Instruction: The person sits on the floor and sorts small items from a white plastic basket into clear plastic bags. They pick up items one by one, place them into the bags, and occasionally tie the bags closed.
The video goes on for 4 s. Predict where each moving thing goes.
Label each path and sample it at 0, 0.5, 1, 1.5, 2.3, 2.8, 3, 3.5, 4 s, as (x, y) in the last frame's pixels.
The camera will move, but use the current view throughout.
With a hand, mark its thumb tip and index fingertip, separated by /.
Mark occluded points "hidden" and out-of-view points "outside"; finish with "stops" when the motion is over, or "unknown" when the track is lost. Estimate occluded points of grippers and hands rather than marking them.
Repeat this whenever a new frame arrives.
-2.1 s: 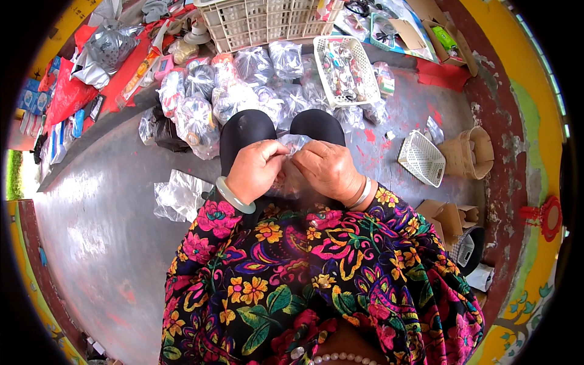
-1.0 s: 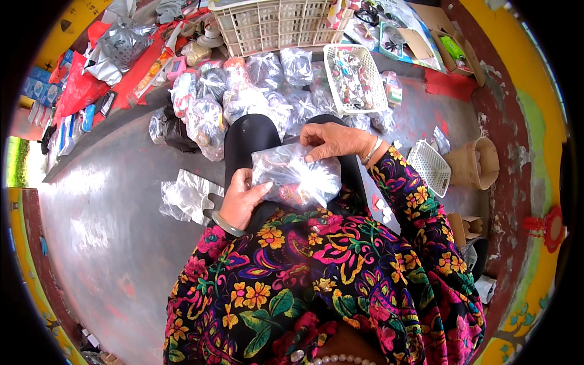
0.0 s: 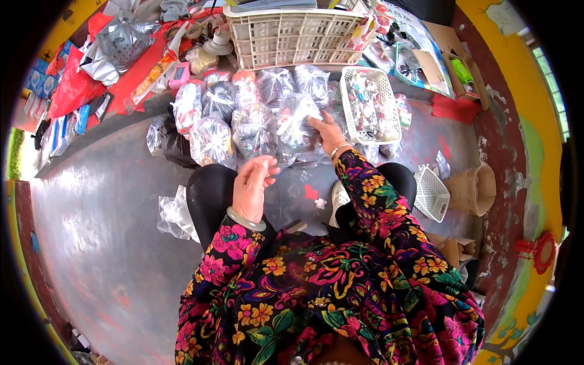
filled, knotted clear plastic bag: (297, 124) (289, 125) (292, 122) (289, 124) (285, 120) stops
thin clear plastic bag: (166, 215) (166, 215) (166, 215) (166, 215) (166, 215) (166, 215) (163, 219) (152, 227) (132, 238)
left hand: (262, 164)/(270, 159) (275, 169)/(284, 169) (277, 171)/(285, 171) (288, 165)/(292, 163) (199, 254)/(200, 255) (177, 240)/(180, 241) (178, 236)/(180, 237) (162, 235)/(163, 239) (123, 236)/(124, 237)
right hand: (309, 120)/(316, 112) (291, 136)/(305, 115) (291, 132)/(304, 113) (283, 132)/(286, 114) (374, 132)/(374, 131) (393, 139)/(393, 139) (402, 146)/(402, 146) (391, 143)/(391, 142) (361, 153)/(359, 149)

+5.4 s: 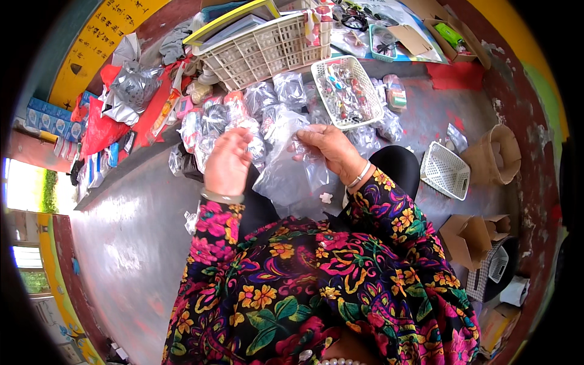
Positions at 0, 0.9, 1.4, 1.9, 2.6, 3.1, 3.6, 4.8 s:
thin clear plastic bag: (290, 169) (285, 153) (287, 156) (271, 141) (301, 172) (296, 177) (252, 161) (295, 180)
left hand: (231, 139)/(237, 132) (262, 156)/(267, 153) (255, 160)/(261, 154) (213, 164)/(215, 158) (285, 171)/(280, 151) (268, 165)/(272, 164) (212, 161)/(216, 156) (284, 157)/(284, 134)
right hand: (300, 135)/(296, 137) (298, 144)/(293, 144) (302, 132)/(301, 136) (324, 116)/(321, 117) (292, 146)/(287, 147) (319, 115)/(311, 117) (326, 151)/(324, 141) (302, 132)/(294, 130)

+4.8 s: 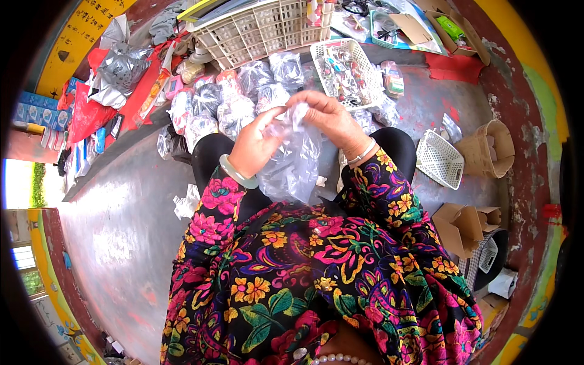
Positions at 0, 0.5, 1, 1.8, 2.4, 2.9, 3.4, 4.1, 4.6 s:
thin clear plastic bag: (290, 160) (276, 145) (278, 150) (280, 145) (280, 141) (260, 137) (262, 137) (274, 136) (277, 126)
left hand: (282, 135)/(282, 111) (255, 119)/(259, 118) (242, 121)/(250, 122) (243, 125)/(250, 125) (233, 135)/(242, 132) (213, 140)/(219, 137) (220, 133)/(228, 129) (237, 136)/(239, 132) (235, 137)/(237, 133)
right hand: (302, 108)/(294, 106) (300, 124)/(292, 104) (311, 103)/(308, 91) (307, 106)/(298, 106) (324, 95)/(316, 95) (346, 91)/(339, 87) (314, 115)/(308, 114) (315, 119)/(312, 115) (325, 113)/(326, 103)

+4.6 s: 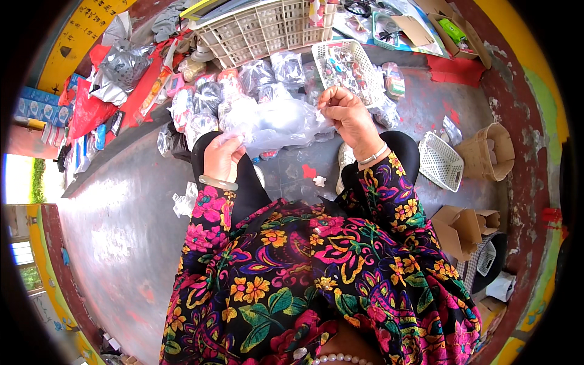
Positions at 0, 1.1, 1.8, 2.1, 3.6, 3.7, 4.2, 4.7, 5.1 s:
thin clear plastic bag: (276, 125) (280, 132) (289, 135) (289, 141) (290, 154) (292, 150) (274, 142) (223, 22) (301, 186)
left hand: (235, 136)/(237, 131) (228, 134)/(234, 133) (237, 139)/(241, 138) (253, 136)/(254, 125) (271, 131)/(264, 136) (275, 134)/(269, 138) (218, 125)/(223, 121) (152, 107)/(136, 79) (272, 183)/(276, 174)
right hand: (325, 112)/(326, 103) (329, 108)/(326, 106) (334, 103)/(329, 99) (323, 112)/(313, 102) (311, 129)/(300, 122) (316, 121)/(308, 114) (332, 109)/(325, 105) (359, 46)/(347, 40) (332, 167)/(326, 168)

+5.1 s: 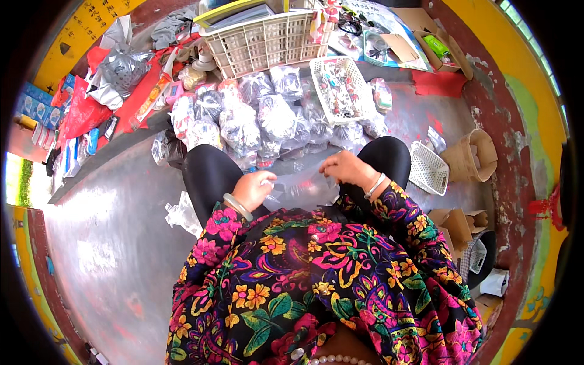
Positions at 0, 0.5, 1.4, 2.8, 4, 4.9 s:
thin clear plastic bag: (299, 189) (297, 165) (248, 107) (264, 118) (263, 123) (258, 114)
white plastic basket of small items: (341, 89) (341, 89) (341, 89) (345, 89) (330, 98) (328, 88)
left hand: (272, 187)/(275, 178) (253, 151)/(251, 146) (215, 98)/(217, 98) (226, 100)/(224, 115) (233, 101)/(230, 114) (233, 94)/(232, 107)
right hand: (329, 170)/(323, 172) (326, 129)/(317, 130) (282, 85)/(277, 83) (356, 87)/(365, 86) (320, 125)/(314, 131) (257, 115)/(249, 112)

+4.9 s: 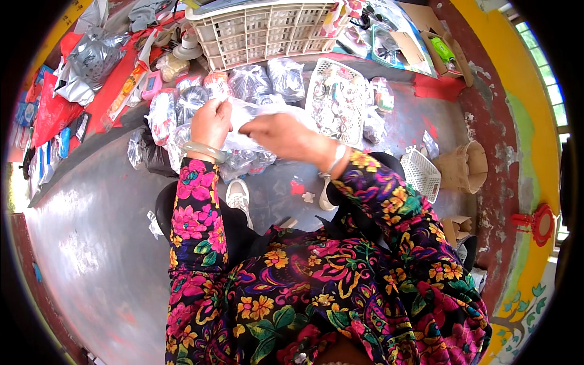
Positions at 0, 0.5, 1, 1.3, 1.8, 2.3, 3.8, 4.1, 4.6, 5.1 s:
thin clear plastic bag: (260, 128) (249, 123) (266, 115) (284, 108) (278, 109) (278, 111) (249, 122) (253, 121) (248, 117) (252, 115)
small shiny packaged item: hidden hidden hidden hidden (348, 91) (358, 84) (266, 119) (259, 116) (258, 113) (268, 113)
left hand: (229, 101)/(227, 115) (224, 110)/(221, 122) (225, 93)/(231, 104) (238, 89)/(242, 100) (235, 93)/(240, 103) (239, 95)/(245, 106) (230, 100)/(235, 114) (232, 99)/(236, 110) (219, 103)/(216, 113) (225, 116)/(217, 115)
right hand: (261, 133)/(250, 127) (262, 121)/(251, 105) (314, 62)/(310, 61) (360, 96)/(360, 91) (348, 92)/(352, 90) (365, 74)/(366, 78) (278, 112)/(273, 107) (263, 110)/(259, 107) (283, 118)/(282, 116) (289, 119)/(281, 101)

